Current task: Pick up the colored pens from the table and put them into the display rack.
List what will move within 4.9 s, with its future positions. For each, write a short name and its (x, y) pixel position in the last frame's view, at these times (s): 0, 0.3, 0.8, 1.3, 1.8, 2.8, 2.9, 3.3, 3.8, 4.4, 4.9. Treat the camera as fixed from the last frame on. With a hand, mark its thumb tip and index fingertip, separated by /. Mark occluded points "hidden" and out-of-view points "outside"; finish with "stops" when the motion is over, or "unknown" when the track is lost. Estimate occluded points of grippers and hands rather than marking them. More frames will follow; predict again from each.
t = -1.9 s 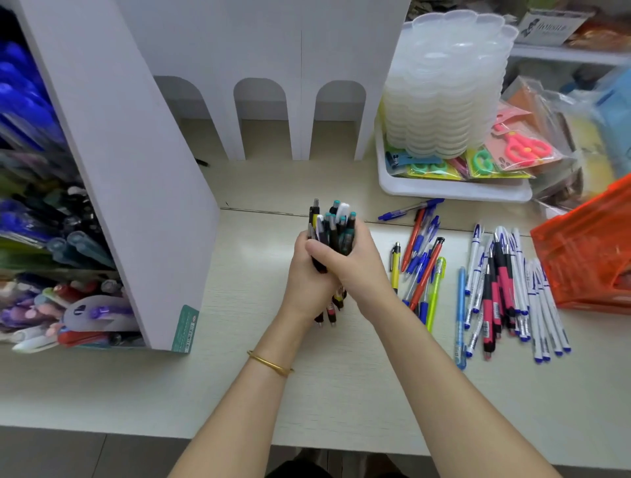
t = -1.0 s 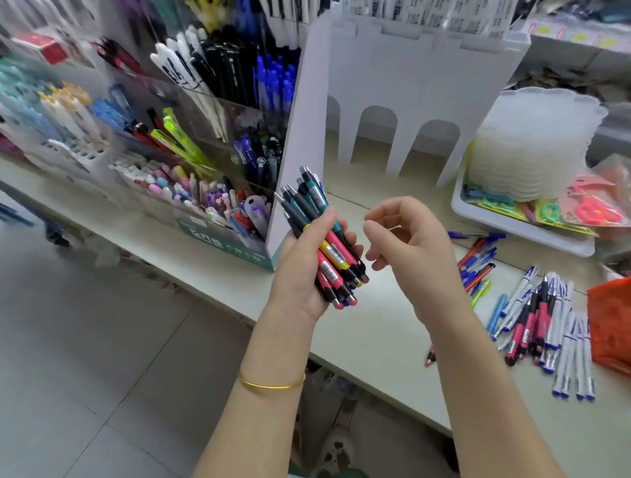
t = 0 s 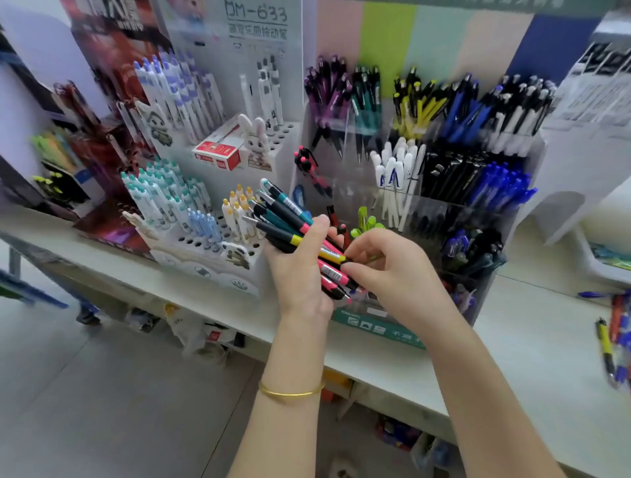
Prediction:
bunch of assorted click pens: (301, 239) (312, 232) (309, 240) (303, 230) (307, 239) (308, 216) (308, 214) (305, 201) (324, 168) (324, 161) (323, 172)
bunch of teal pens: hidden hidden (324, 219) (327, 217) (325, 220) (341, 203) (342, 202) (350, 181) (396, 23) (365, 87) (363, 86)
bunch of white pens: hidden hidden hidden (315, 184) (316, 179) (320, 169) (320, 167) (300, 159) (335, 126) (339, 124) (349, 138)
left hand: (327, 220)/(305, 220) (336, 217)/(323, 207) (334, 235)/(327, 212) (326, 233)/(325, 205) (325, 242)/(334, 214) (326, 200)/(325, 187) (327, 199)/(324, 186) (319, 185)/(320, 178) (345, 160)/(346, 146) (344, 159)/(341, 138) (345, 174)/(348, 141)
right hand: (343, 264)/(347, 256) (351, 192)/(351, 199) (317, 186)/(303, 156) (318, 183)/(318, 178) (302, 179)/(297, 166) (330, 158)/(337, 166) (332, 155)/(338, 164) (354, 131)/(358, 140) outside (374, 54)/(395, 72) (331, 121)/(336, 117)

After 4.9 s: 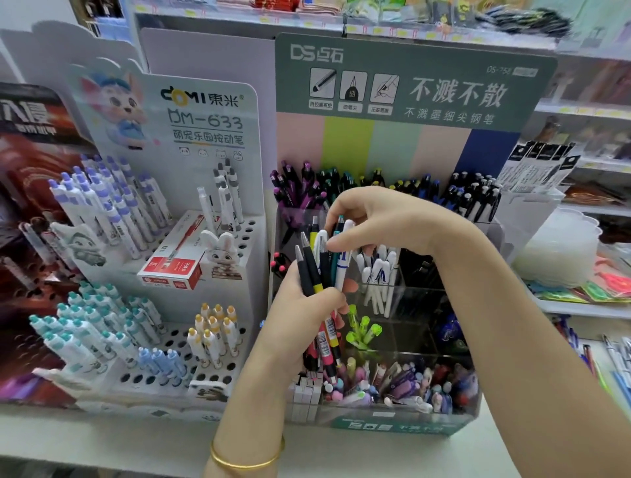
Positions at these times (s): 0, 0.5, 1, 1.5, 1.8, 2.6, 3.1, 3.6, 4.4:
bunch of assorted click pens: (320, 296) (315, 301) (315, 294) (309, 293) (311, 303) (352, 349) (371, 369) (358, 361) (342, 335)
teal pen: (332, 251) (336, 228) (377, 157) (348, 187) (348, 192) hidden hidden hidden hidden
bunch of white pens: (343, 256) (341, 256) (331, 253) (324, 253) (325, 254) (377, 301) (403, 344) (399, 339) (410, 236)
left hand: (348, 297)/(340, 257) (337, 301)/(337, 263) (336, 296)/(333, 263) (339, 296)/(332, 267) (344, 293)/(334, 264) (388, 355)/(397, 323) (404, 364)/(416, 353) (385, 353)/(393, 357) (369, 324)/(367, 310)
right hand: (323, 243)/(324, 234) (324, 200)/(333, 198) (382, 134)/(388, 123) (340, 183)/(337, 159) (360, 169)/(356, 135) (362, 292)/(351, 271) (391, 314)/(388, 304) (399, 310)/(396, 307) (417, 207)/(423, 193)

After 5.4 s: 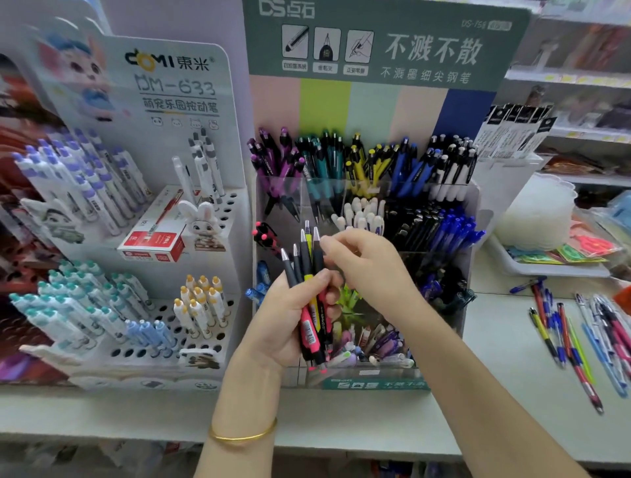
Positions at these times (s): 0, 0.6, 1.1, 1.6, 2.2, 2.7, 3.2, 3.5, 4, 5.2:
bunch of assorted click pens: (308, 296) (289, 306) (284, 296) (290, 289) (274, 286) (279, 284) (278, 297) (275, 268) (222, 237) (235, 265)
bunch of pink and black pens: (314, 315) (314, 292) (330, 297) (318, 295) (336, 259) (327, 254) (314, 254) (316, 253) (275, 256) (283, 217)
left hand: (335, 273)/(340, 270) (304, 276)/(335, 280) (265, 241)/(305, 267) (291, 255)/(309, 258) (277, 255)/(297, 257) (297, 254)/(304, 258) (267, 227)/(300, 248) (287, 232)/(308, 252) (253, 229)/(255, 241) (236, 256)/(249, 243)
right hand: (321, 239)/(323, 257) (304, 240)/(309, 258) (289, 242)/(302, 254) (281, 246)/(304, 257) (343, 206)/(346, 221) (348, 204)/(352, 215) (346, 216)/(355, 223) (352, 215)/(360, 223) (339, 225)/(335, 220) (270, 224)/(284, 229)

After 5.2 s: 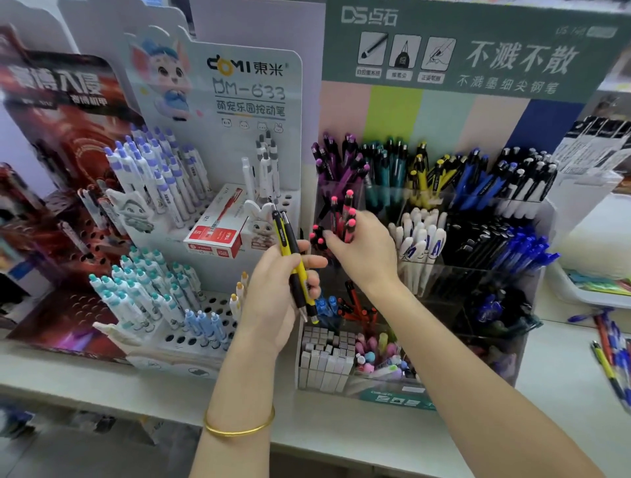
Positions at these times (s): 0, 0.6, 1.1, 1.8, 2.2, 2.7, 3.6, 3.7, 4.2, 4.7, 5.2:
bunch of assorted click pens: (295, 266) (317, 260) (382, 225) (492, 144) (460, 161) (459, 155) (442, 168) (443, 166) (438, 169) (426, 173) (426, 173)
left hand: (296, 257)/(309, 246) (323, 254)/(329, 245) (377, 222)/(405, 218) (415, 200)/(411, 188) (420, 203)/(423, 190) (420, 199)/(423, 188) (406, 203)/(413, 192) (404, 204)/(408, 192) (403, 209)/(410, 197) (396, 216)/(401, 203) (484, 276)/(501, 264)
right hand: (327, 227)/(340, 234) (328, 212)/(331, 210) (398, 264)/(407, 261) (529, 113)/(531, 115) (472, 138)/(481, 119) (470, 132)/(474, 118) (460, 152)/(462, 151) (464, 155)/(466, 156) (439, 167)/(448, 161) (447, 159)/(441, 136) (533, 274)/(522, 257)

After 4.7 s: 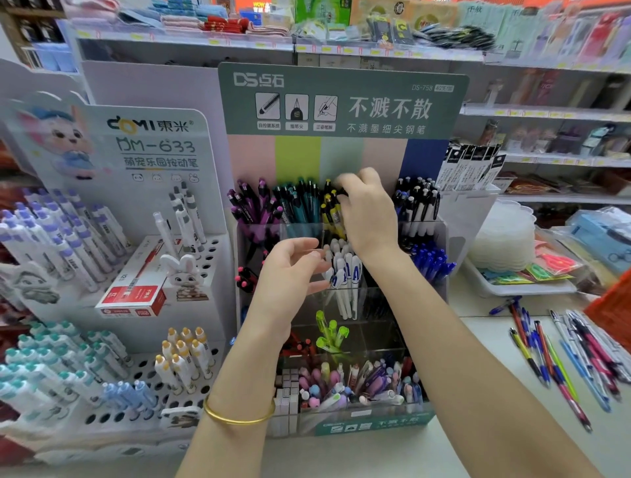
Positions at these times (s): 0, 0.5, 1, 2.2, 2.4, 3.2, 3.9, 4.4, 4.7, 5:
bunch of blue, green and red pens: (532, 343) (532, 343) (532, 343) (539, 339) (554, 331) (529, 357) (558, 359) (563, 357) (562, 353) (563, 350)
pink and black pen: (573, 404) (573, 404) (573, 404) (573, 404) (573, 404) (573, 404) hidden hidden hidden (547, 371)
left hand: (310, 252)/(315, 239) (390, 298)/(402, 284) (525, 365)/(525, 356) (533, 318)/(528, 311) (556, 321)/(550, 311) (533, 361)/(520, 349) (563, 353)/(541, 343) (575, 364)/(547, 345) (565, 364)/(546, 345) (553, 357)/(546, 343)
right hand: (351, 194)/(343, 175) (429, 289)/(418, 276) (577, 385)/(564, 374) (598, 359)/(587, 351) (602, 359)/(590, 351) (598, 364)/(589, 356) (627, 374)/(615, 365) (622, 371)/(614, 362) (612, 370)/(605, 360) (606, 370)/(597, 361)

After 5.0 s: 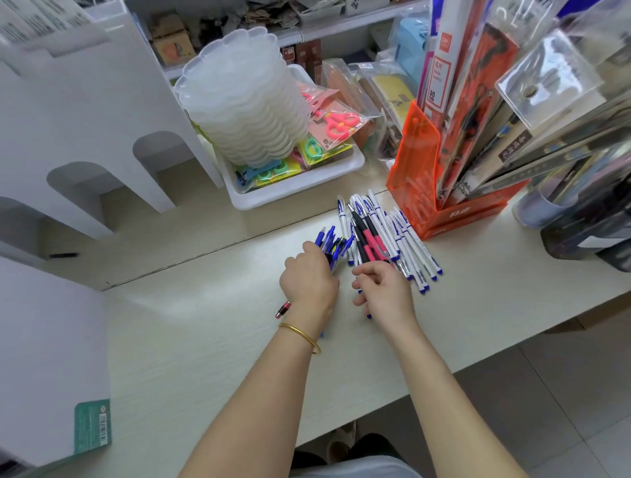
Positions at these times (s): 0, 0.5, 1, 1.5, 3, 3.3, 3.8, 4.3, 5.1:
bunch of blue, green and red pens: (327, 261) (299, 254) (260, 258) (245, 281) outside hidden hidden outside outside
pink and black pen: (286, 307) hidden hidden hidden hidden hidden hidden outside outside
left hand: (318, 273)/(311, 257) (311, 253)/(292, 233) (275, 265)/(259, 241) (270, 289)/(236, 263) outside unknown
right hand: (365, 278)/(354, 272) (291, 315)/(302, 268) (257, 298)/(259, 272) (237, 303)/(239, 276) outside outside outside outside outside

